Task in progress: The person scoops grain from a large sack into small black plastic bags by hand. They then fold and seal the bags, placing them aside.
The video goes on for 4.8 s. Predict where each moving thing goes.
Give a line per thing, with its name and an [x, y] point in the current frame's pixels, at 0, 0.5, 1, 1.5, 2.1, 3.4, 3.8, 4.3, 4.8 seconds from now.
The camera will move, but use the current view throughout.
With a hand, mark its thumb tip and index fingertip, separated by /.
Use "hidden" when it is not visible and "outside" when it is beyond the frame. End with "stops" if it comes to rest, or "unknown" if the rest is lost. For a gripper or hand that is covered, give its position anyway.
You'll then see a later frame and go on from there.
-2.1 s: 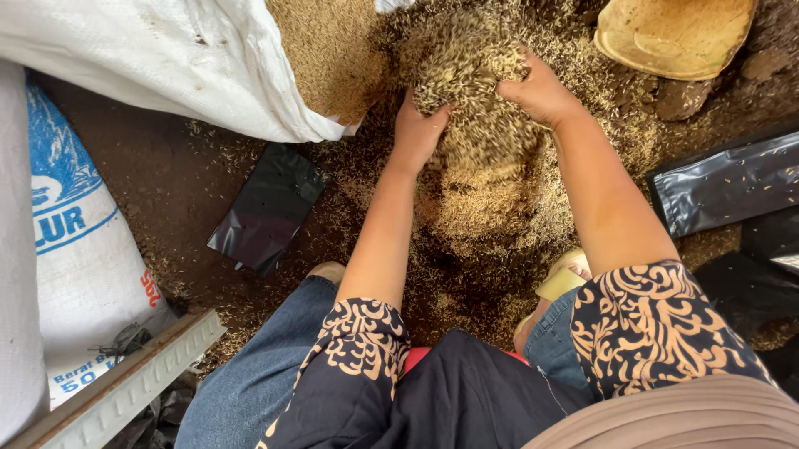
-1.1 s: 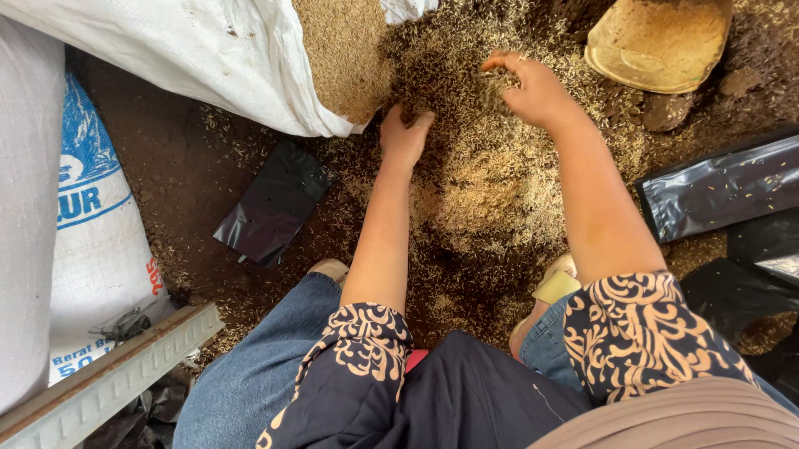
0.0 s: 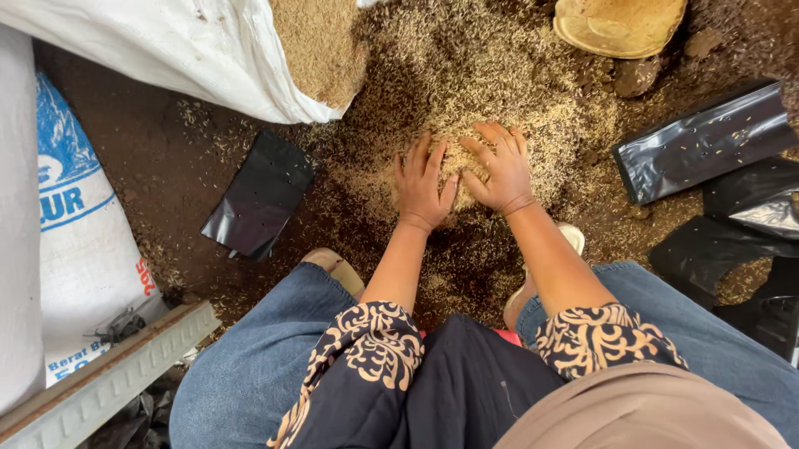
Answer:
left hand: [456, 173]/[444, 137] [422, 93]/[412, 61] [422, 168]/[391, 139] [378, 124]/[351, 122] [391, 79]/[393, 81] [395, 112]/[384, 121] [423, 92]/[400, 94] [362, 141]/[330, 146] [381, 157]/[363, 167]
right hand: [471, 167]/[466, 142] [482, 65]/[473, 34] [501, 129]/[499, 154] [541, 87]/[561, 93] [510, 49]/[513, 59] [495, 76]/[501, 89] [496, 68]/[490, 85] [547, 103]/[551, 110] [521, 140]/[514, 146]

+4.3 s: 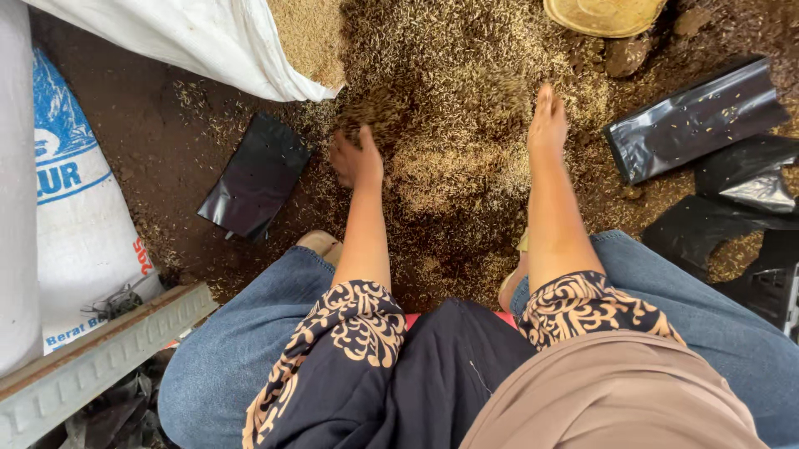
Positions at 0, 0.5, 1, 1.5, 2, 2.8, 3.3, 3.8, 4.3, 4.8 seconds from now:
left hand: [366, 125]/[333, 131] [383, 142]/[366, 154] [397, 110]/[400, 115] [363, 119]/[343, 118] [410, 150]/[397, 156] [394, 137]/[365, 135] [406, 169]/[387, 194] [401, 123]/[378, 122] [420, 204]/[425, 209] [377, 105]/[351, 113]
right hand: [547, 87]/[551, 96] [521, 127]/[514, 135] [506, 93]/[497, 110] [528, 92]/[537, 91] [496, 133]/[500, 137] [509, 114]/[523, 122] [486, 164]/[490, 173] [505, 111]/[529, 108] [459, 194]/[448, 201] [426, 71]/[440, 55]

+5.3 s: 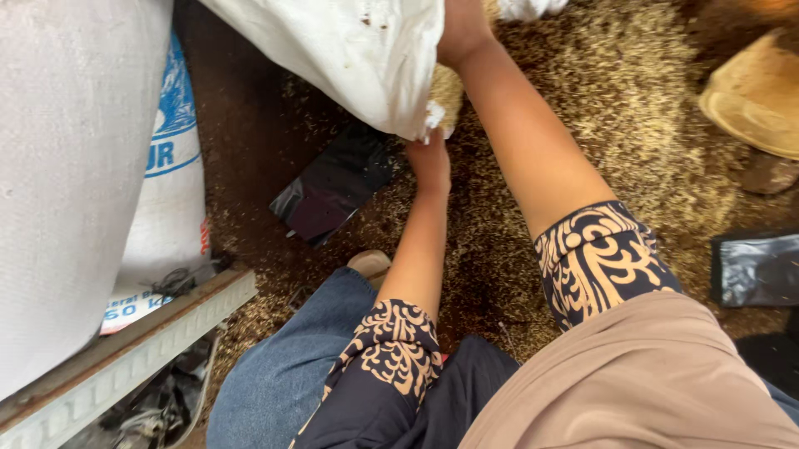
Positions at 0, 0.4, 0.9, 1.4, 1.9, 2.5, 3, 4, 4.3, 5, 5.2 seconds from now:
left hand: [438, 128]/[424, 122] [442, 127]/[422, 115] [443, 125]/[450, 117] [541, 215]/[541, 182] [462, 206]/[428, 191] [499, 187]/[492, 179] [454, 213]/[421, 214] [462, 271]/[456, 270] [501, 271]/[504, 271] [454, 206]/[418, 185] [449, 204]/[415, 183]

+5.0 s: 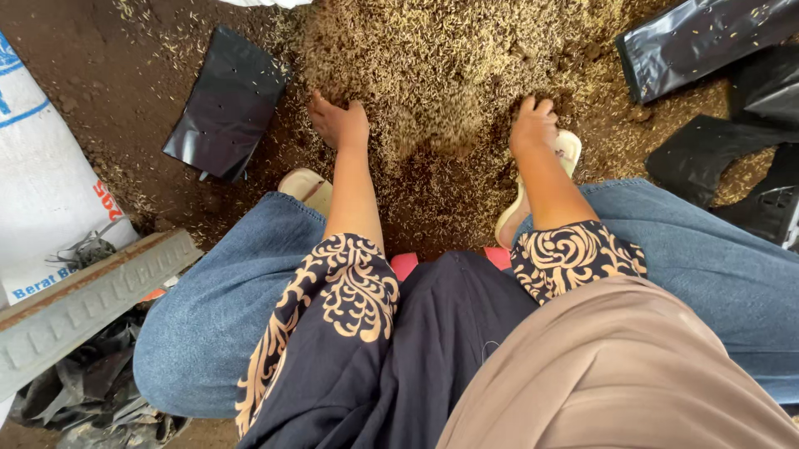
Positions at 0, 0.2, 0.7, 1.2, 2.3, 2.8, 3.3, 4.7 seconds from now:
left hand: [354, 102]/[311, 90] [352, 103]/[310, 92] [345, 95]/[313, 87] [356, 75]/[333, 80] [432, 6]/outside [330, 56]/[297, 50] [365, 68]/[358, 64] [365, 67]/[344, 68]
right hand: [524, 140]/[537, 98] [514, 114]/[524, 86] [569, 47]/[590, 32] [518, 28]/[525, 32] outside [536, 54]/[548, 8] [496, 86]/[507, 60] [525, 25]/[527, 41]

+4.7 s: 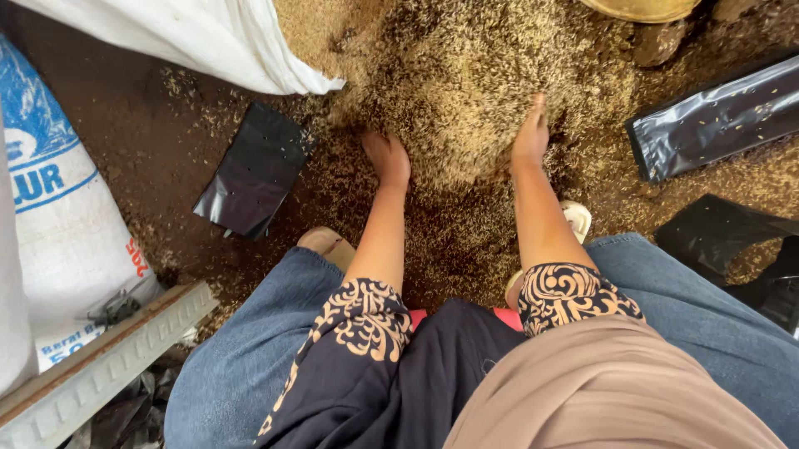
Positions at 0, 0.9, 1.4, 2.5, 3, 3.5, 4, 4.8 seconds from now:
left hand: [386, 133]/[367, 132] [365, 102]/[343, 104] [395, 102]/[381, 110] [392, 82]/[366, 91] [394, 67]/[397, 65] [474, 161]/[449, 103] [457, 135]/[447, 88] [666, 193]/[666, 187]
right hand: [540, 106]/[541, 115] [572, 55]/[586, 56] [540, 65]/[534, 80] [543, 8]/[545, 28] [508, 1]/[511, 11] [459, 135]/[470, 97] [489, 117]/[476, 80] unknown

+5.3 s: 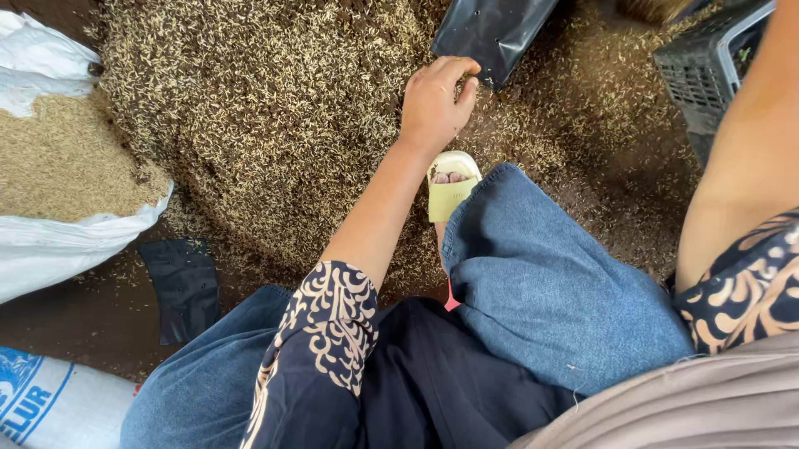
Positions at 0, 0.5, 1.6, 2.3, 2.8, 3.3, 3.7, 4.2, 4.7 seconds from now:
flat black plastic bags: [184, 289] [184, 289] [174, 297] [219, 261] [154, 269] [132, 297] [139, 303] [143, 266] [212, 214]
left hand: [473, 82]/[475, 70] [426, 98]/[425, 87] [210, 314]/[203, 304] [258, 264]/[253, 263] [162, 277]/[186, 265] [165, 298]/[140, 276] [131, 288]/[153, 279] [133, 279]/[146, 272] [151, 290]/[153, 279]

